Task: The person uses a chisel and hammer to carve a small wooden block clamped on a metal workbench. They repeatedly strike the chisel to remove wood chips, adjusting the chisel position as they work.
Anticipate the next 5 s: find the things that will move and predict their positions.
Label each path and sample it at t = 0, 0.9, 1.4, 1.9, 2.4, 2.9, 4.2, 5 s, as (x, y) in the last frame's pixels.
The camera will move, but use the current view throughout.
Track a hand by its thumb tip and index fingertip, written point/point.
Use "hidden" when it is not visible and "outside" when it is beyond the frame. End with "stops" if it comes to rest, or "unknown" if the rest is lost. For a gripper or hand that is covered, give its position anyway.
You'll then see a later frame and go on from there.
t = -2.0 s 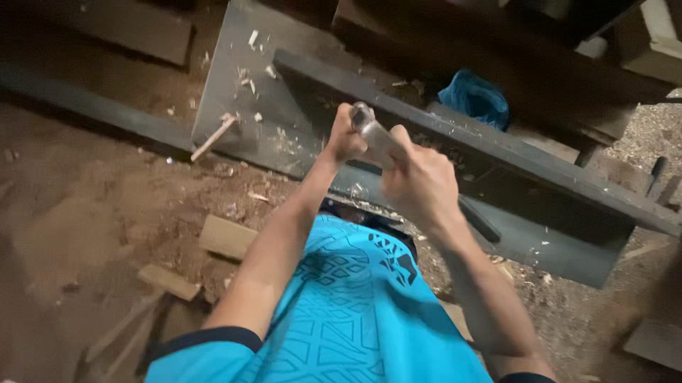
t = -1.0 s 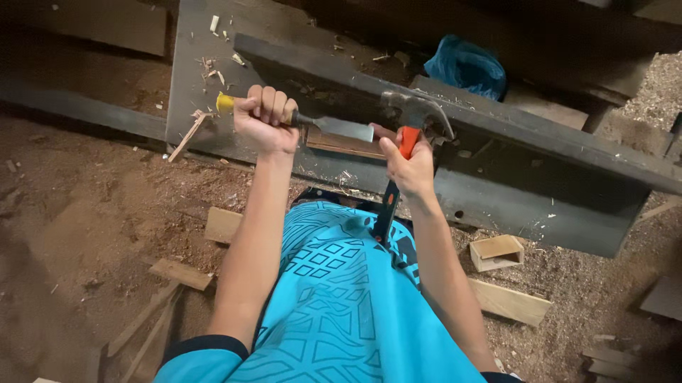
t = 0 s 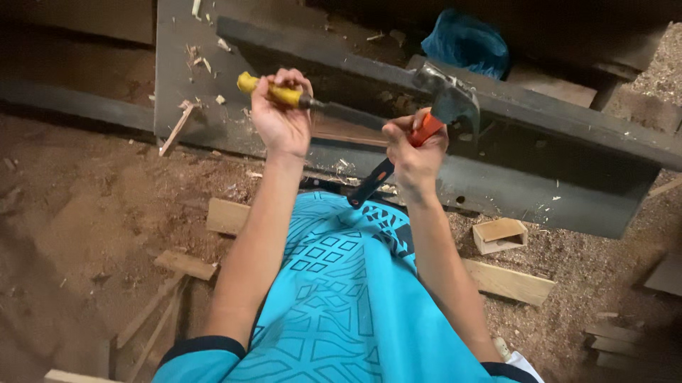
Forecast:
yellow-handled chisel: (309, 102) (270, 104) (311, 113) (374, 138) (364, 131) (368, 126) (365, 123) (371, 136)
claw hammer with orange and black handle: (418, 136) (418, 137) (426, 139) (450, 142) (449, 141) (448, 160) (438, 169) (472, 153)
left hand: (264, 78)/(271, 84) (285, 95)/(278, 109) (334, 99)/(326, 118) (406, 151)/(395, 146) (399, 141)/(383, 137) (398, 132)/(378, 131) (396, 126)/(378, 127) (399, 146)/(393, 137)
right hand: (388, 124)/(413, 124) (398, 123)/(407, 125) (408, 126)/(414, 128) (434, 127)/(440, 127) (434, 127)/(438, 127) (440, 166)/(437, 166) (430, 163)/(428, 180) (455, 145)/(451, 147)

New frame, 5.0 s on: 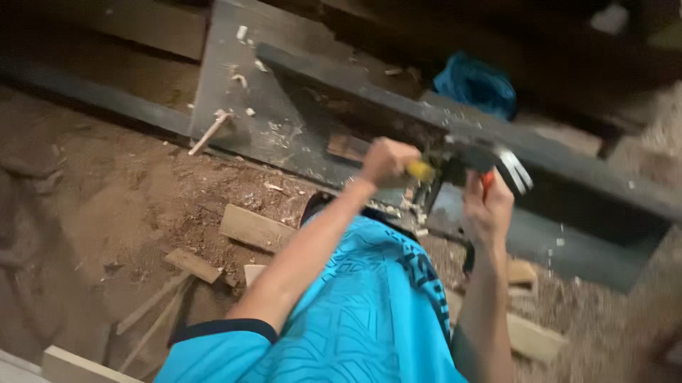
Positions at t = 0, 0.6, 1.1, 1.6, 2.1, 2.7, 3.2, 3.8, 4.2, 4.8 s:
yellow-handled chisel: (392, 161) (387, 155) (386, 156) (384, 145) (384, 146) (384, 156) (383, 158) stops
claw hammer with orange and black handle: (485, 183) (465, 199) (496, 234) (471, 195) (494, 214) (475, 189) (461, 183) (471, 188) (474, 188) (470, 196)
left hand: (417, 172)/(412, 164) (416, 171)/(405, 164) (411, 163)/(395, 158) (412, 157)/(398, 153) (410, 156)/(396, 152) (414, 168)/(398, 162) (413, 175)/(406, 165) (406, 169)/(392, 164) stops
right hand: (469, 173)/(466, 176) (450, 198)/(449, 202) (482, 212)/(470, 217) (463, 198)/(455, 208) (472, 194)/(463, 210) (459, 177)/(454, 188) (450, 174)/(444, 182) (456, 180)/(453, 192) (461, 181)/(456, 193) (458, 182)/(449, 190)

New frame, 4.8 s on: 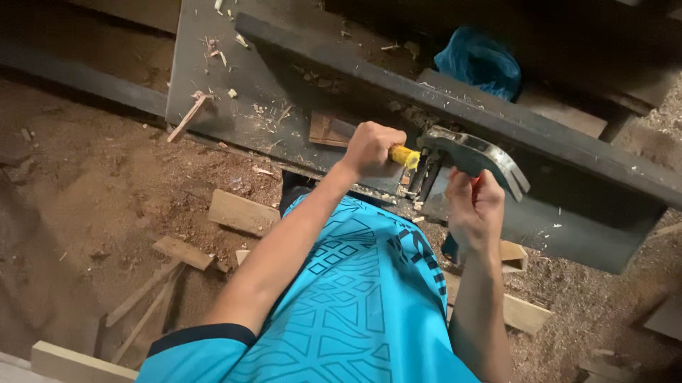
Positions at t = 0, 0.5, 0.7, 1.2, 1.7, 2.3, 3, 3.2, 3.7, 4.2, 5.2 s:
claw hammer with orange and black handle: (473, 183) (461, 188) (468, 190) (465, 191) (451, 194) (452, 189) (454, 184) (457, 185) (452, 185) (452, 186) (447, 186)
right hand: (461, 169)/(451, 177) (445, 175)/(432, 176) (458, 176)/(443, 166) (452, 180)/(438, 171) (437, 189)/(427, 187) (441, 185)/(438, 185) (441, 178)/(434, 197) (447, 175)/(442, 184) (437, 176)/(433, 191) (438, 179)/(433, 195) (427, 181)/(429, 185)

